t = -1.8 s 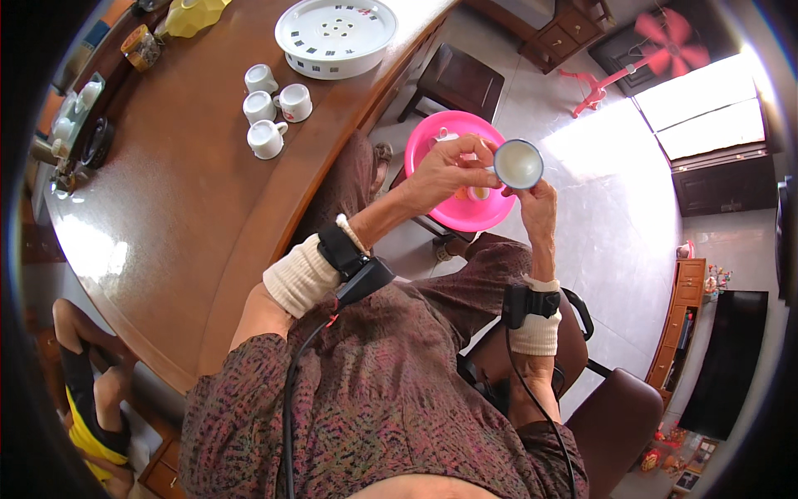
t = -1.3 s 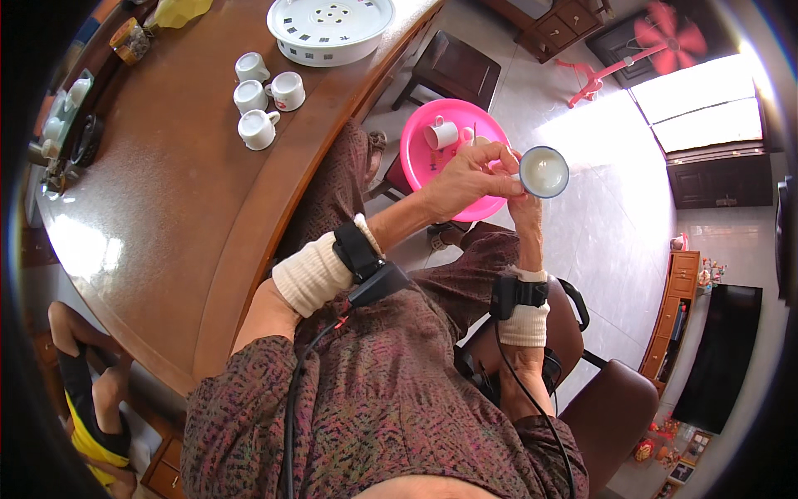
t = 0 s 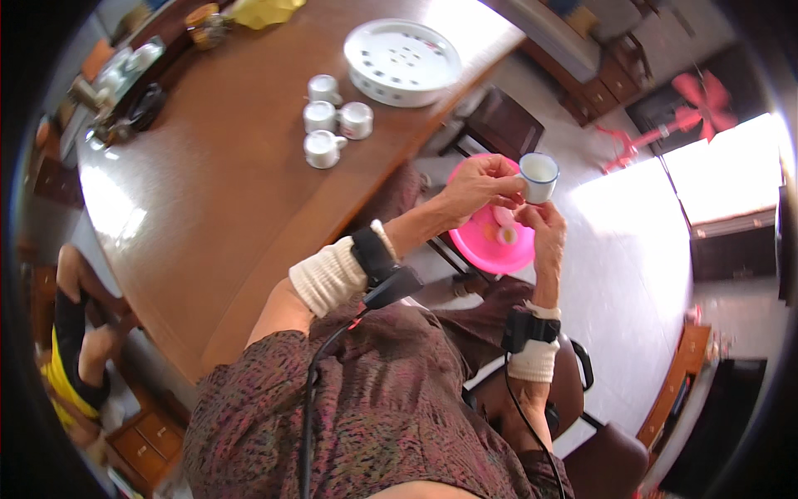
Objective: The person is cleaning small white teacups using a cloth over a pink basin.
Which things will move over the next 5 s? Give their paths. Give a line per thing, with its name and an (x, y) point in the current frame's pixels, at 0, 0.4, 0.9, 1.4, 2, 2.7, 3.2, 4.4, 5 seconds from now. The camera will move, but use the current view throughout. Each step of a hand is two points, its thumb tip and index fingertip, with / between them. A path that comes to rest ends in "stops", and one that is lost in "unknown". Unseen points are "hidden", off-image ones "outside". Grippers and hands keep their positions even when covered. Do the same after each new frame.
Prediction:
white teacup with blue rim: (537, 177) (291, 48) (136, 179) (139, 186) (138, 181) (153, 179) stops
white teacup with red motif: (506, 235) (506, 235) (506, 235) (506, 235) (506, 235) (510, 235) (489, 229) (482, 216) (497, 218)
left hand: (522, 177)/(515, 179) (298, 59)/(293, 61) (151, 185)/(150, 185) (145, 183)/(148, 183) (146, 171)/(148, 175) (497, 212)/(496, 212) (484, 215)/(477, 225) (469, 197)/(466, 207) (491, 204)/(484, 209)
right hand: (527, 203)/(525, 197) (444, 136)/(440, 124) (367, 161)/(364, 157) (395, 183)/(392, 177) (435, 198)/(432, 193) (485, 237)/(492, 229) (486, 228)/(485, 232) (476, 217)/(477, 219) (498, 217)/(489, 217)

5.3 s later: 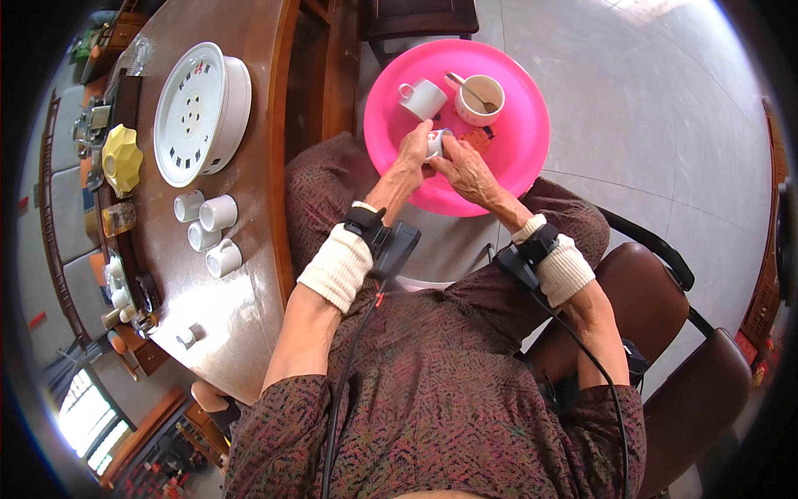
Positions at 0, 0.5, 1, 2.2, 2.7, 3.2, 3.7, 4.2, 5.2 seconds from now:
white teacup with red motif: (438, 143) (450, 142) (447, 143) (464, 139) (452, 135) (453, 147) (465, 146) (450, 142) (467, 153)
left hand: (427, 116)/(440, 132) (449, 126)/(440, 125) (441, 116)/(446, 134) (458, 131)/(453, 128) (433, 116)/(446, 135) (441, 125)/(446, 130) (459, 129)/(457, 127) (435, 114)/(443, 121) (453, 128)/(453, 129)
right hand: (433, 159)/(438, 149) (454, 142)/(448, 140) (445, 150)/(444, 148) (465, 123)/(456, 132) (452, 131)/(452, 132) (455, 135)/(443, 142) (465, 131)/(457, 132) (452, 133)/(441, 134) (459, 121)/(449, 133)

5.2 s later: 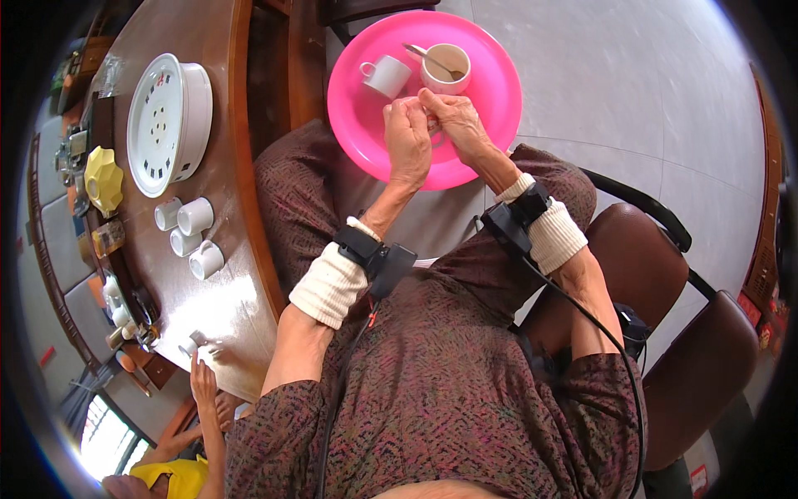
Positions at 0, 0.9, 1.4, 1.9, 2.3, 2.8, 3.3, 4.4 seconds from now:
white teacup with red motif: (431, 122) (408, 107) (405, 118) (409, 119) (408, 117) (403, 122) (408, 114) (410, 103)
left hand: (418, 100)/(420, 101) (411, 101)/(413, 86) (401, 91)/(409, 90) (405, 99)/(414, 96) (407, 99)/(415, 89) (400, 101)/(407, 92) (405, 92)/(412, 94) (413, 84)/(406, 82)
right hand: (424, 93)/(416, 106) (413, 122)/(405, 110) (410, 131)/(406, 118) (415, 137)/(420, 128) (419, 131)/(411, 111) (416, 138)/(409, 121) (420, 124)/(415, 108) (418, 117)/(410, 110)

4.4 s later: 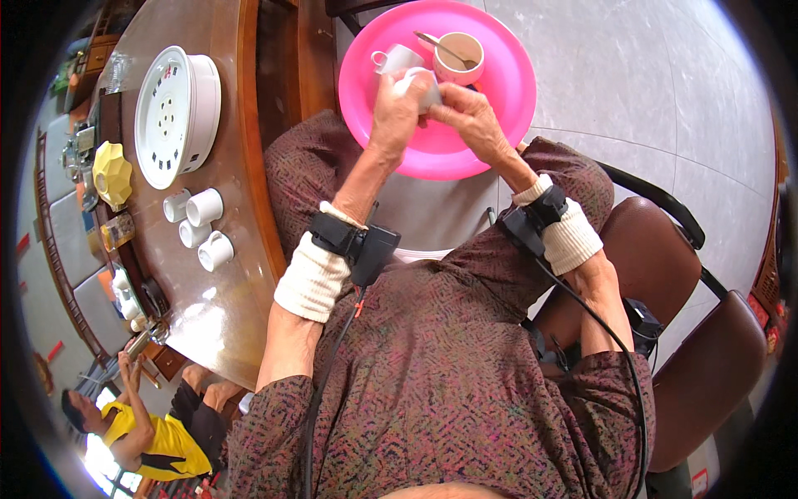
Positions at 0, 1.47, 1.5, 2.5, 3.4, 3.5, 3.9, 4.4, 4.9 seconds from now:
white teacup with red motif: (421, 91) (427, 117) (425, 114) (420, 99) (418, 101) (409, 107) (426, 95) (422, 88) (413, 112)
left hand: (424, 72)/(417, 70) (412, 92)/(424, 99) (413, 90)/(424, 97) (406, 79)/(413, 81) (403, 66)/(414, 78) (408, 76)/(421, 83) (421, 77)/(417, 79) (426, 78)/(411, 76) (399, 87)/(411, 96)
right hand: (429, 105)/(421, 98) (432, 101)/(431, 102) (426, 106)/(427, 106) (424, 91)/(425, 103) (417, 108)/(425, 108) (412, 109)/(419, 106) (430, 88)/(421, 92) (435, 78)/(424, 87) (448, 94)/(444, 91)

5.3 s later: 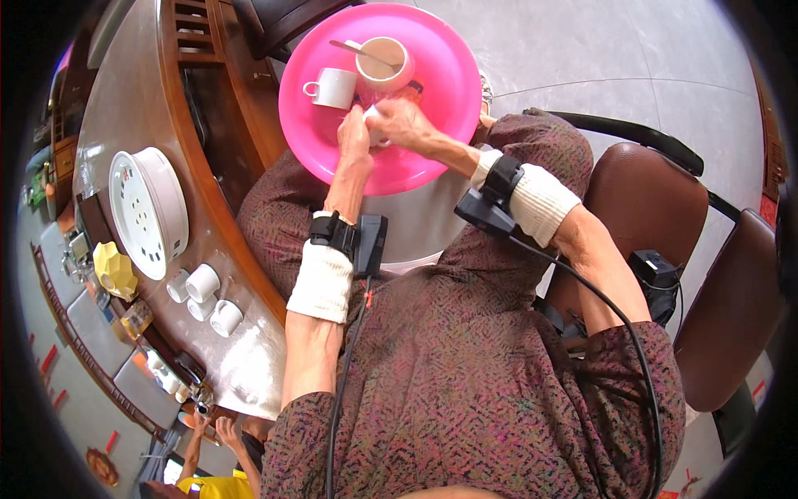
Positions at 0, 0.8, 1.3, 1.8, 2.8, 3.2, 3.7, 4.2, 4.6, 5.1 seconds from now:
white teacup with red motif: (375, 125) (373, 101) (372, 113) (374, 104) (361, 108) (353, 124) (339, 143) (379, 122) (370, 106) (365, 94)
left hand: (354, 104)/(368, 108) (344, 91)/(361, 92) (363, 103)/(358, 95) (375, 108)/(362, 86) (338, 99)/(346, 97) (331, 111)/(356, 107) (314, 124)/(347, 119) (372, 103)/(373, 110) (375, 101)/(355, 93) (362, 105)/(333, 80)
right hand: (367, 119)/(373, 123) (372, 86)/(361, 87) (379, 87)/(367, 87) (383, 78)/(372, 80) (366, 105)/(355, 101) (357, 113)/(355, 117) (384, 110)/(379, 108) (383, 97)/(375, 102) (383, 86)/(375, 83) (384, 94)/(374, 73)

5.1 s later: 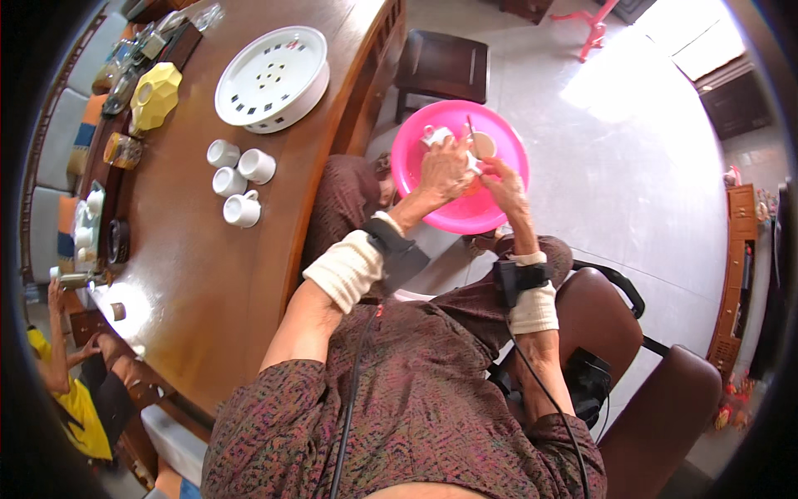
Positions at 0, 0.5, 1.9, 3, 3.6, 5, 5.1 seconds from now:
white teacup with red motif: (471, 162) (484, 168) (198, 127) (200, 195) stops
left hand: (470, 166)/(467, 139) (481, 171)/(480, 142) (220, 117)/(198, 101) (365, 135)/(361, 120) (438, 190)/(440, 184) (444, 208)/(439, 210) (443, 211)/(437, 213)
right hand: (480, 171)/(481, 156) (494, 176)/(494, 165) (363, 156)/(362, 133) (449, 191)/(448, 178) (469, 204)/(473, 195) (455, 229)/(456, 212) (452, 223)/(453, 208)

